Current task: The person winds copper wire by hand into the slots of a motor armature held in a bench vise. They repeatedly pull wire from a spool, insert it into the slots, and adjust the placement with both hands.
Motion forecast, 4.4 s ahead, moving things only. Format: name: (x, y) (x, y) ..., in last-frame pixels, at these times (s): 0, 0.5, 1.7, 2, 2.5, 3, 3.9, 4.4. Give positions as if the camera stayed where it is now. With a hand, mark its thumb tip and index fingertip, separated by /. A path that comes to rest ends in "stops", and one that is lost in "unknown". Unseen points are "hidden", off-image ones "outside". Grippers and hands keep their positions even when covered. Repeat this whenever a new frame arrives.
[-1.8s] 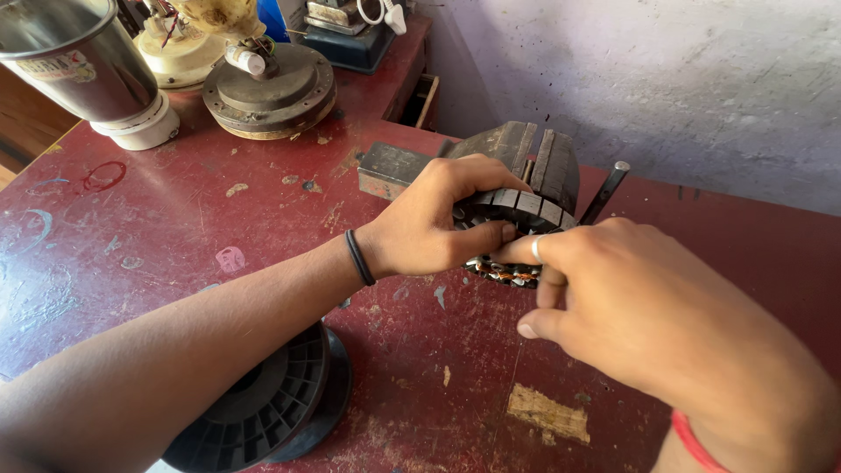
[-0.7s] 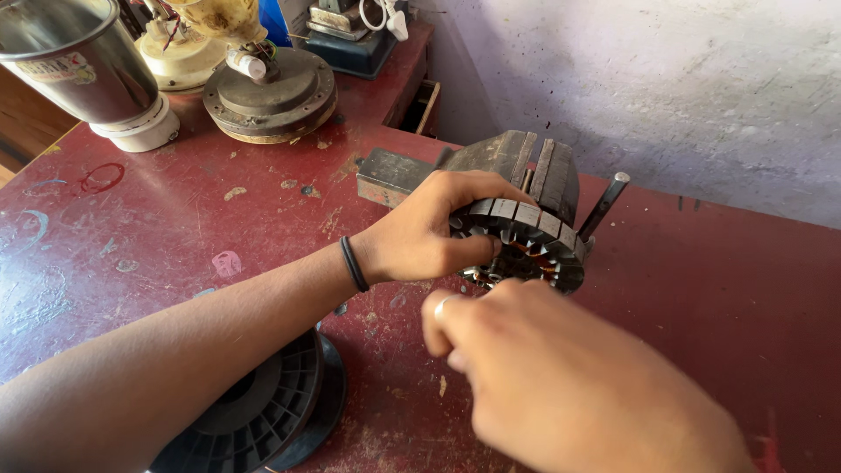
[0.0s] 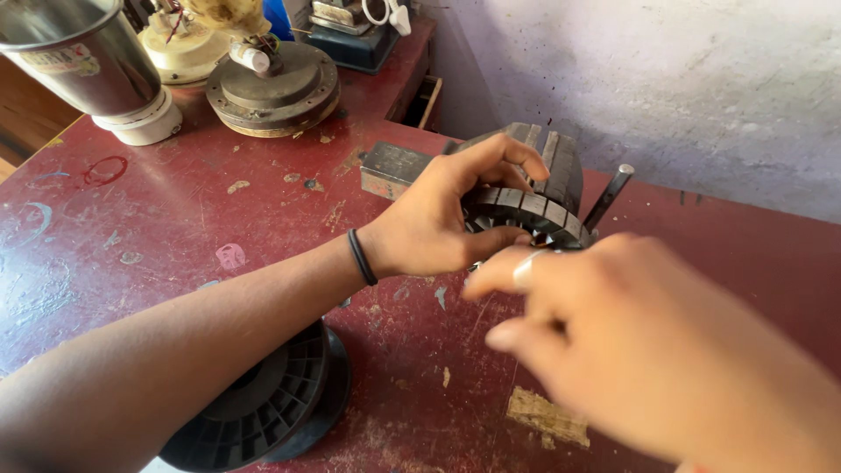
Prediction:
thin copper wire strand: (484, 309) (509, 319) (551, 249) (546, 263) (517, 319) (512, 332) (486, 295) (513, 340)
left hand: (518, 243)/(541, 173) (473, 248)/(527, 256) (485, 228)/(529, 187) (493, 225)/(529, 190) (500, 228)/(524, 191) (491, 235)/(520, 196) (516, 249)/(549, 191) (520, 245)/(542, 199)
right hand: (505, 344)/(487, 304) (522, 342)/(491, 325) (584, 223)/(554, 179) (586, 238)/(554, 189) (564, 293)/(541, 213) (528, 357)/(505, 326) (358, 421)/(372, 389) outside

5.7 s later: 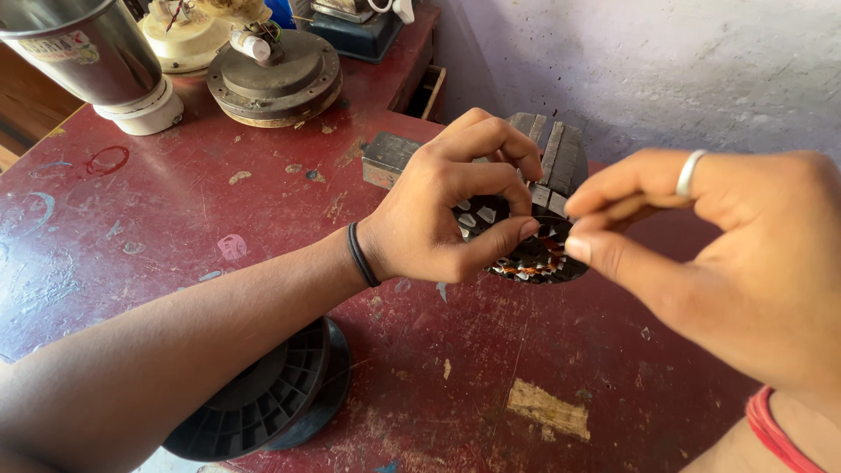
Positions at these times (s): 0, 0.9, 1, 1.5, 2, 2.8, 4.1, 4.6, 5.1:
black spool of copper wire: (258, 392) (258, 392) (258, 392) (258, 392) (258, 392) (258, 392) (194, 315) (224, 286) outside
thin copper wire strand: (562, 243) (534, 295) (520, 321) (348, 459) (425, 374) (425, 374) hidden hidden hidden
left hand: (526, 231)/(512, 221) (486, 225)/(498, 214) (472, 211)/(500, 185) (487, 186)/(498, 179) (480, 182)/(490, 178) (505, 145)/(517, 143) (224, 407)/(213, 226) (44, 280)/(206, 227) unknown
right hand: (581, 233)/(576, 201) (563, 288)/(555, 275) (536, 318)/(533, 310) outside/(466, 449) (519, 255)/(536, 221) (537, 216)/(562, 184) (223, 411)/(280, 275) (300, 438)/(381, 278) (292, 468)/(291, 318)

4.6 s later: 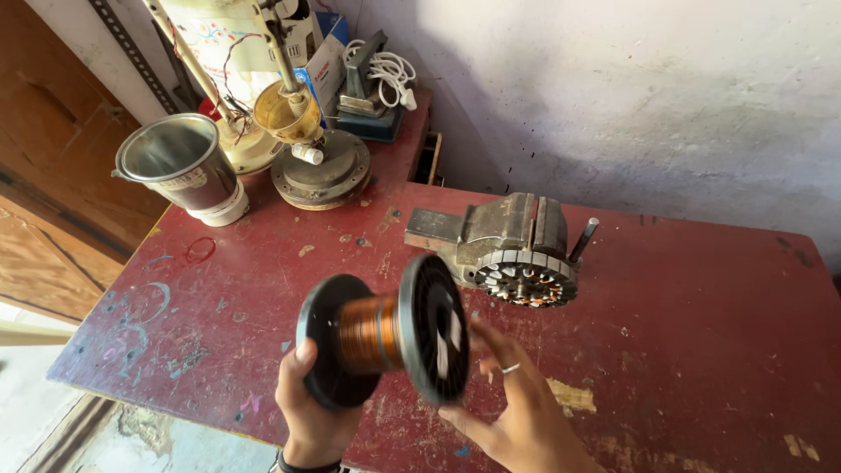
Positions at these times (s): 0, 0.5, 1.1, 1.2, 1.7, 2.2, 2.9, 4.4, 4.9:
black spool of copper wire: (381, 334) (445, 436) (370, 380) (362, 331) (248, 326) (194, 407) (264, 326) (294, 337) (294, 337)
thin copper wire strand: hidden hidden (539, 320) (543, 323) (702, 355) (732, 372) (649, 382) (543, 316) (539, 317)
left hand: (304, 346)/(346, 299) (334, 463)/(408, 293) (278, 385)/(332, 285) (290, 374)/(280, 265) (225, 345)/(178, 282) (167, 379)/(196, 304) (287, 321)/(217, 286) (530, 285)/(531, 271) (529, 278)/(538, 248)
right hand: (440, 412)/(466, 315) (453, 421)/(436, 345) (571, 318)/(546, 339) (599, 349)/(578, 374) (799, 351)/(805, 388) (779, 370)/(792, 397) (668, 401)/(686, 413) (566, 273)/(565, 264) (553, 250)/(554, 241)

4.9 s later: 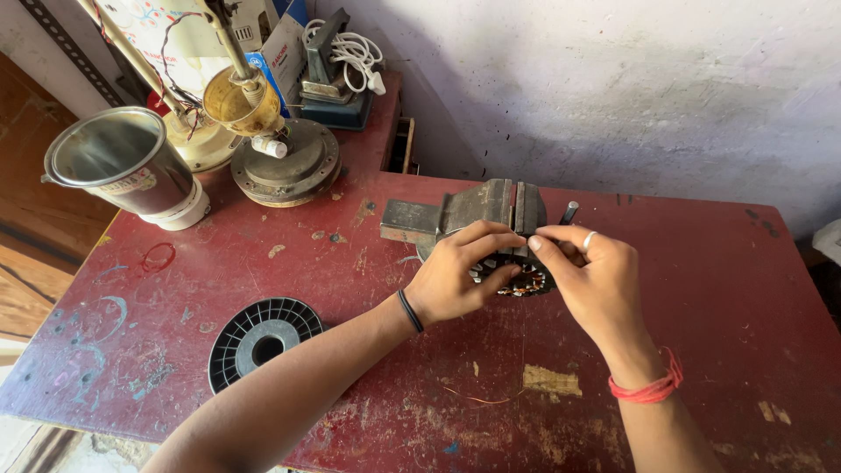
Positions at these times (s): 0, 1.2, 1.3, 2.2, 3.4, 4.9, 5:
thin copper wire strand: (526, 309) (488, 435) (488, 436) (492, 453) (494, 336) (515, 354) (516, 362)
left hand: (516, 274)/(524, 241) (480, 275)/(521, 236) (480, 275)/(519, 237) (501, 278)/(522, 249) (518, 276)/(525, 232) (516, 305)/(520, 293) (516, 303)/(519, 290)
right hand: (539, 243)/(540, 232) (509, 269)/(517, 259) (510, 267)/(516, 259) (543, 280)/(547, 273) (492, 355)/(485, 360) (519, 337)/(518, 342) (530, 337)/(523, 339)

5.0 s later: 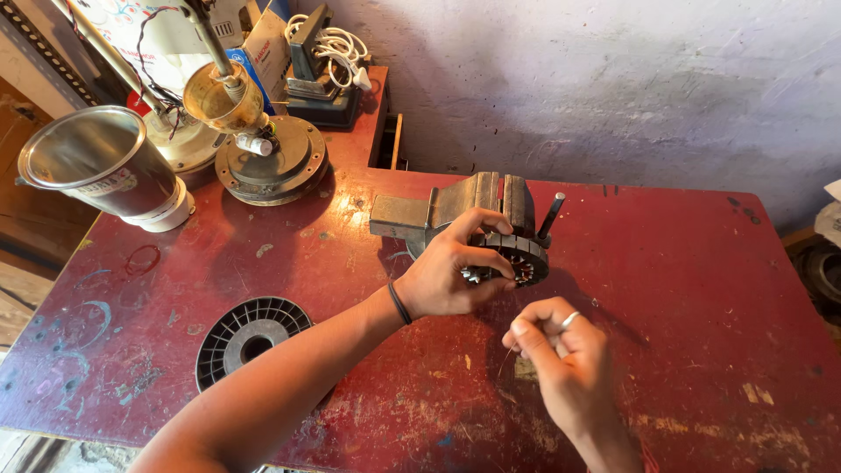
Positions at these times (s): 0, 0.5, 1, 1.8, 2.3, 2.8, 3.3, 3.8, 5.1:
thin copper wire strand: (507, 349) (546, 295) (521, 244) (489, 432) (493, 438) (494, 437) (506, 440) (521, 450) (530, 458)
left hand: (506, 291)/(508, 278) (505, 263)/(506, 232) (498, 261)/(506, 227) (478, 258)/(503, 231) (471, 265)/(504, 229) (500, 262)/(503, 230) (493, 262)/(504, 236) (492, 263)/(503, 237) (503, 271)/(507, 232)
right hand: (520, 323)/(514, 326) (546, 234)/(544, 232) (526, 220)/(527, 218) (510, 269)/(515, 255) (504, 259)/(508, 254) (501, 264)/(505, 254) (527, 262)/(530, 251) (527, 280)/(528, 274) (540, 278)/(537, 273)

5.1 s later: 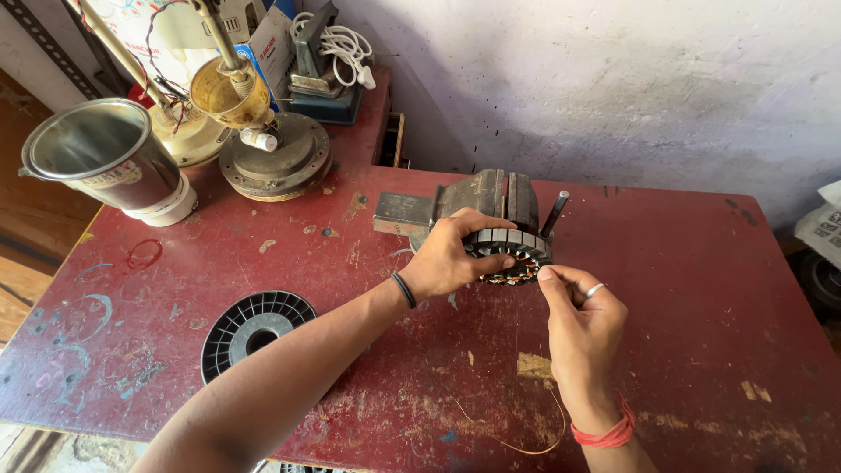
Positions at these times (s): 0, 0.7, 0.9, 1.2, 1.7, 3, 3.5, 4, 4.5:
thin copper wire strand: (536, 452) (546, 440) (542, 421) (543, 428) (547, 423) (506, 313) (510, 320) (522, 320) (538, 321)
left hand: (509, 267)/(513, 229) (485, 253)/(511, 228) (479, 250)/(507, 229) (483, 255)/(506, 232) (490, 256)/(511, 230) (516, 255)/(518, 213) (515, 261)/(520, 241) (516, 270)/(530, 246) (547, 299)/(549, 285)
right hand: (546, 274)/(543, 269) (511, 273)/(509, 277) (524, 273)/(511, 277) (545, 274)/(523, 281) (550, 282)/(532, 280) (522, 334)/(506, 331) (523, 340)/(508, 336) (537, 341)/(521, 338) (551, 356)/(534, 345)

